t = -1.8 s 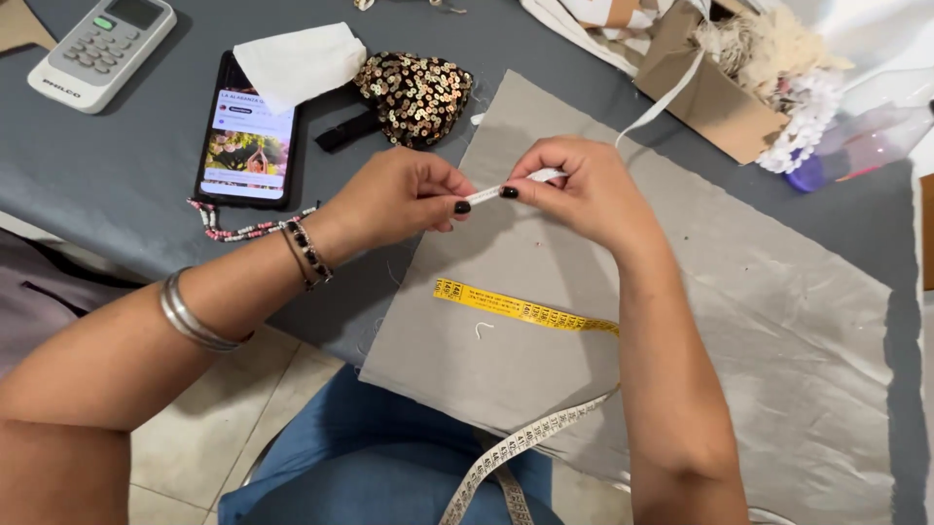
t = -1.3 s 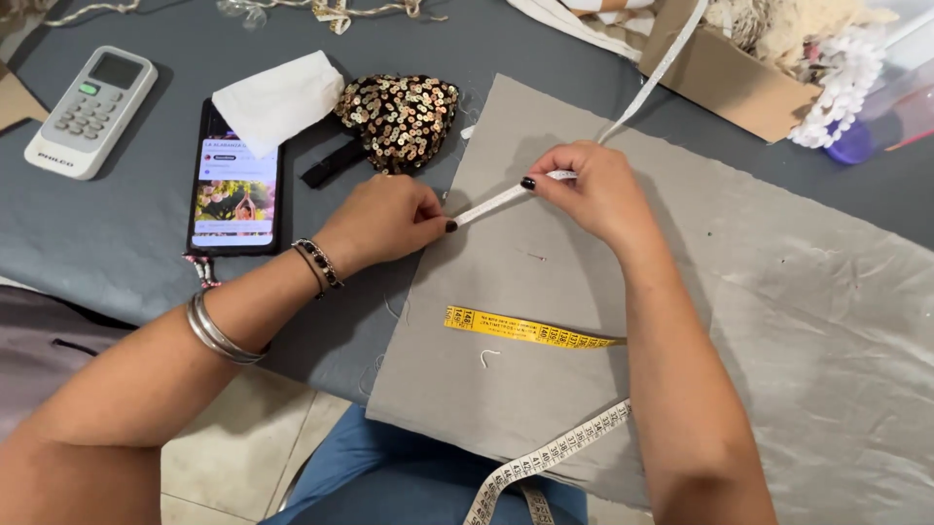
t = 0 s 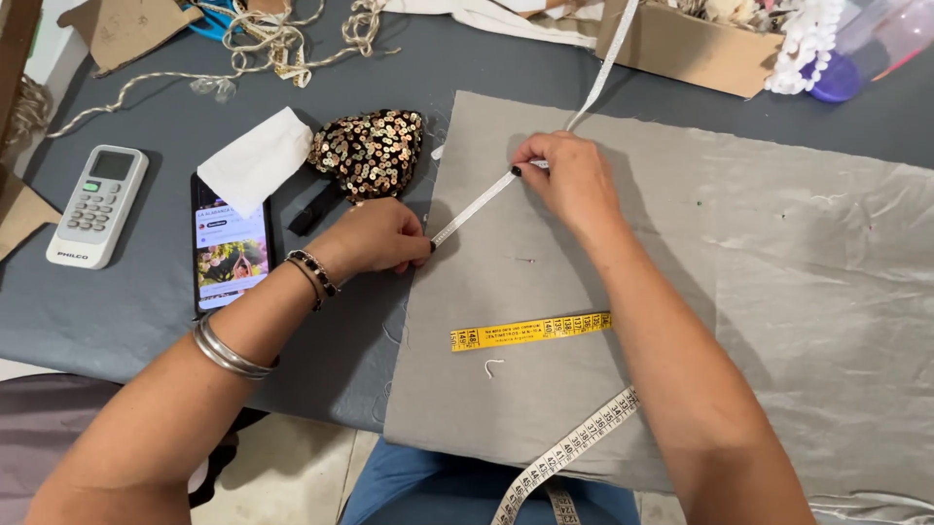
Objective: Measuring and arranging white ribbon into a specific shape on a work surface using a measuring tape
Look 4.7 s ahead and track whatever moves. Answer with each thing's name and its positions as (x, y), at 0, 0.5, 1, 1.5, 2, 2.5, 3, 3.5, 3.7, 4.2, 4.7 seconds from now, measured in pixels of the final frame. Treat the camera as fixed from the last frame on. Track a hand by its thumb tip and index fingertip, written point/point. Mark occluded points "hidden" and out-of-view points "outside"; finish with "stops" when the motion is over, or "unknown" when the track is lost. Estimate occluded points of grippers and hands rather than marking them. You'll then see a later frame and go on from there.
white ribbon: (493, 190) (496, 185) (498, 192) (545, 169) (520, 178) (537, 221) (539, 232) (549, 232) stops
left hand: (431, 256)/(419, 267) (431, 254)/(417, 266) (430, 250)/(417, 262) (498, 188)/(499, 196) (499, 191)/(498, 201) (483, 187)/(496, 190) (487, 189)/(499, 190) (513, 166)/(517, 154) (503, 151)/(515, 146) (514, 178)/(490, 154) (516, 182)/(495, 150)
right hand: (525, 170)/(518, 163) (524, 161)/(523, 153) (527, 173)/(526, 166) (524, 172)/(524, 164) (534, 171)/(534, 166) (567, 256)/(562, 254) (606, 291)/(568, 275) (608, 284)/(571, 267) (605, 282)/(577, 263) (596, 284)/(568, 280) (600, 285)/(573, 276)

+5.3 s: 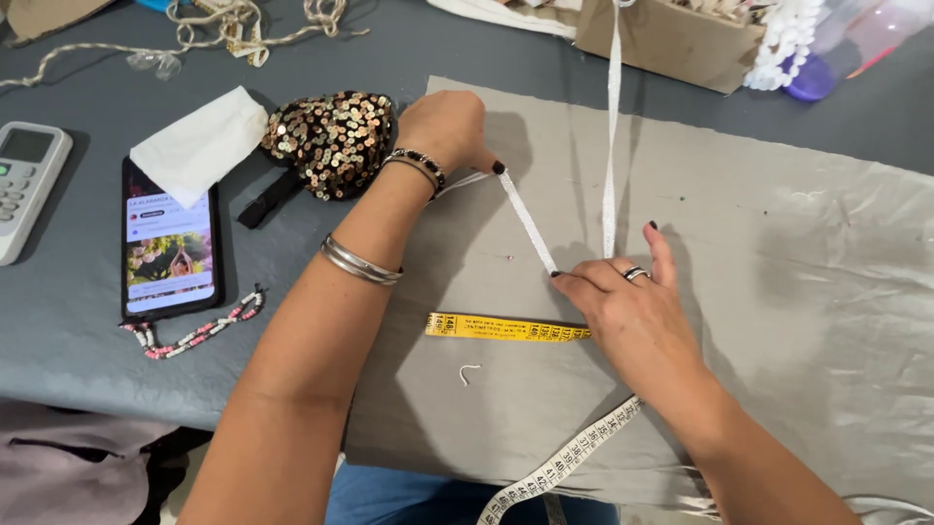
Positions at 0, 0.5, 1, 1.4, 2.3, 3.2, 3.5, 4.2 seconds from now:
right hand: (601, 294)/(562, 278) (596, 293)/(561, 279) (586, 288)/(560, 279) (582, 288)/(559, 279) (582, 288)/(559, 280) (596, 279)/(558, 282) (569, 288)/(555, 279) (566, 274)/(554, 274)

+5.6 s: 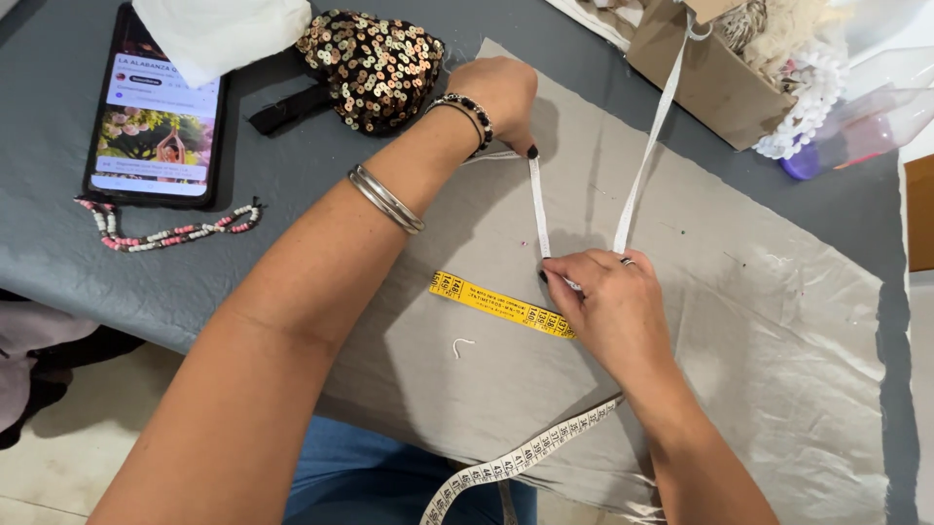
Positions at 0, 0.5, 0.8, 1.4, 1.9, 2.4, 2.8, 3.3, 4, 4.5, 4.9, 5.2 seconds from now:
white ribbon: (540, 211) (550, 222) (526, 176) (499, 159) (493, 170) (507, 164) (484, 175) (480, 171) (484, 168) (496, 170) (487, 171) (486, 172)
left hand: (531, 159)/(506, 123) (526, 161)/(509, 120) (523, 138)/(505, 138) (433, 191)/(432, 173) (416, 213)/(412, 223) (405, 215)/(405, 220) (403, 222)/(404, 224) (402, 232)/(409, 230) (393, 239)/(401, 239) (395, 244)/(403, 243) stops
right hand: (555, 277)/(548, 273) (568, 200)/(547, 171) (532, 187)/(530, 163) (534, 184)/(520, 182) (537, 187)/(517, 178) (549, 176)/(532, 155) (526, 165)/(525, 157) (524, 158)/(524, 158) (538, 160)/(539, 159) (545, 153)/(548, 147) (530, 153)/(535, 144) (531, 151)/(532, 145)

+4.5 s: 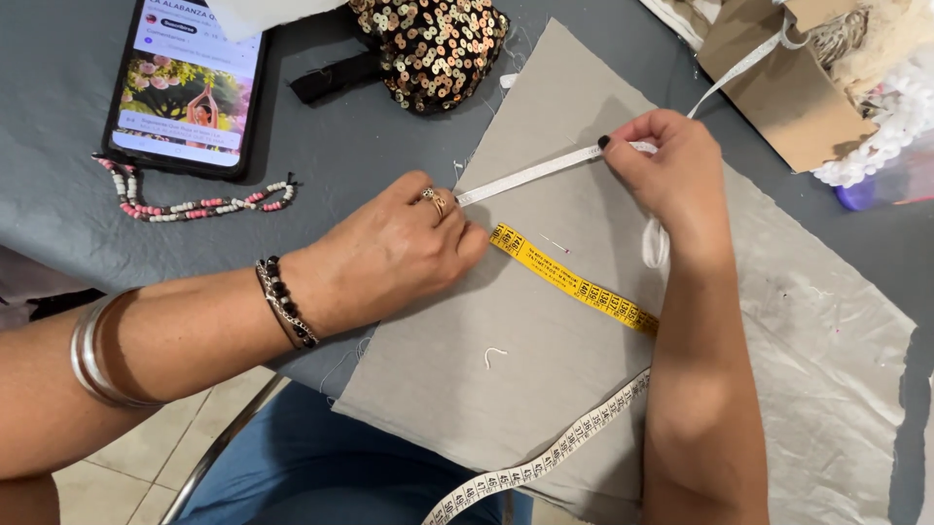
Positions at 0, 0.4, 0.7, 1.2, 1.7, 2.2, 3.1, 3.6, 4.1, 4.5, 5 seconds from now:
white ribbon: (562, 163) (552, 164) (551, 165) (551, 164) (553, 164) (570, 155) (624, 143) (626, 144) (601, 142) (594, 140) (607, 140)
left hand: (447, 234)/(457, 235) (446, 233)/(457, 236) (442, 232)/(451, 238) (420, 223)/(431, 229) (441, 219)/(434, 234) (530, 163)/(518, 174) (548, 151)/(558, 161) stops
right hand: (611, 149)/(615, 143) (595, 147)/(601, 138) (596, 145)/(599, 139) (599, 143)/(600, 146) (601, 145)/(600, 148) (596, 150)/(599, 145) (599, 143)/(598, 136) (600, 143)/(599, 138) (622, 153)/(623, 140) (600, 165)/(598, 158) (609, 169)/(612, 169)

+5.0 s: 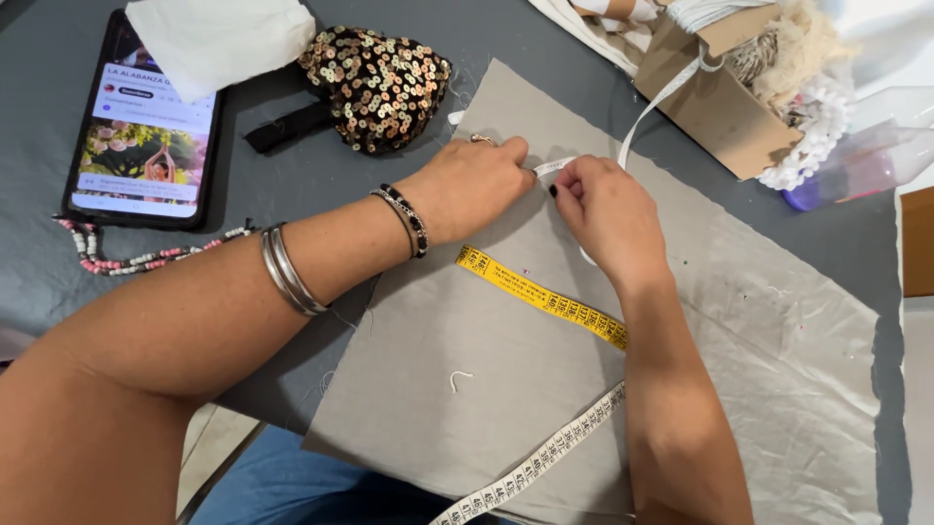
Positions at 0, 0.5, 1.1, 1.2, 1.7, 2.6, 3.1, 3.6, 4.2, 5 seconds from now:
right hand: (560, 193)/(563, 192) (566, 197)/(572, 196) (571, 196)/(561, 185) (571, 197)/(561, 186) (578, 193)/(567, 183) (573, 196)/(563, 185) (569, 199)/(561, 188) (571, 197)/(561, 187) (571, 196)/(562, 192) (607, 192)/(597, 189)

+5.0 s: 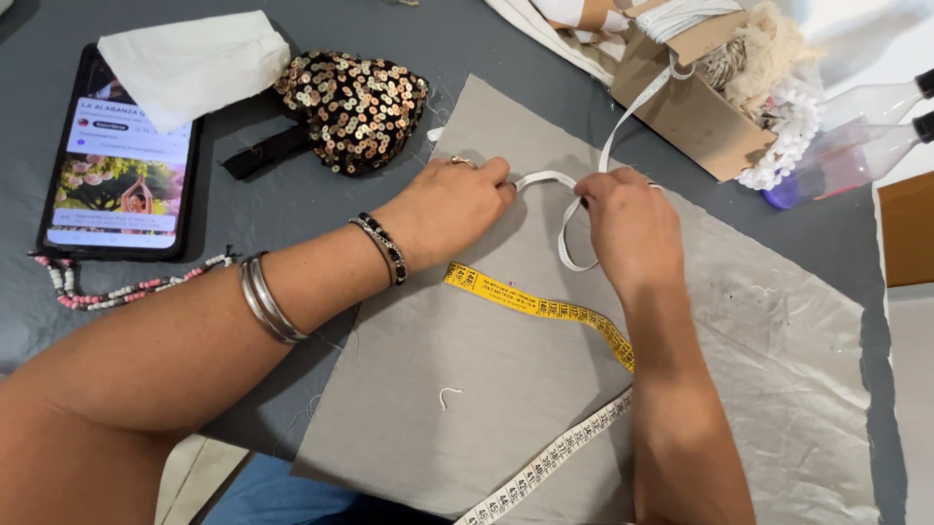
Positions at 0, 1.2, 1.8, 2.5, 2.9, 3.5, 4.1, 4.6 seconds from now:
right hand: (590, 200)/(580, 197) (550, 207)/(537, 202) (548, 208)/(536, 201) (549, 206)/(537, 200) (549, 206)/(535, 201) (548, 206)/(538, 201) (561, 199)/(553, 196) (549, 206)/(536, 203)

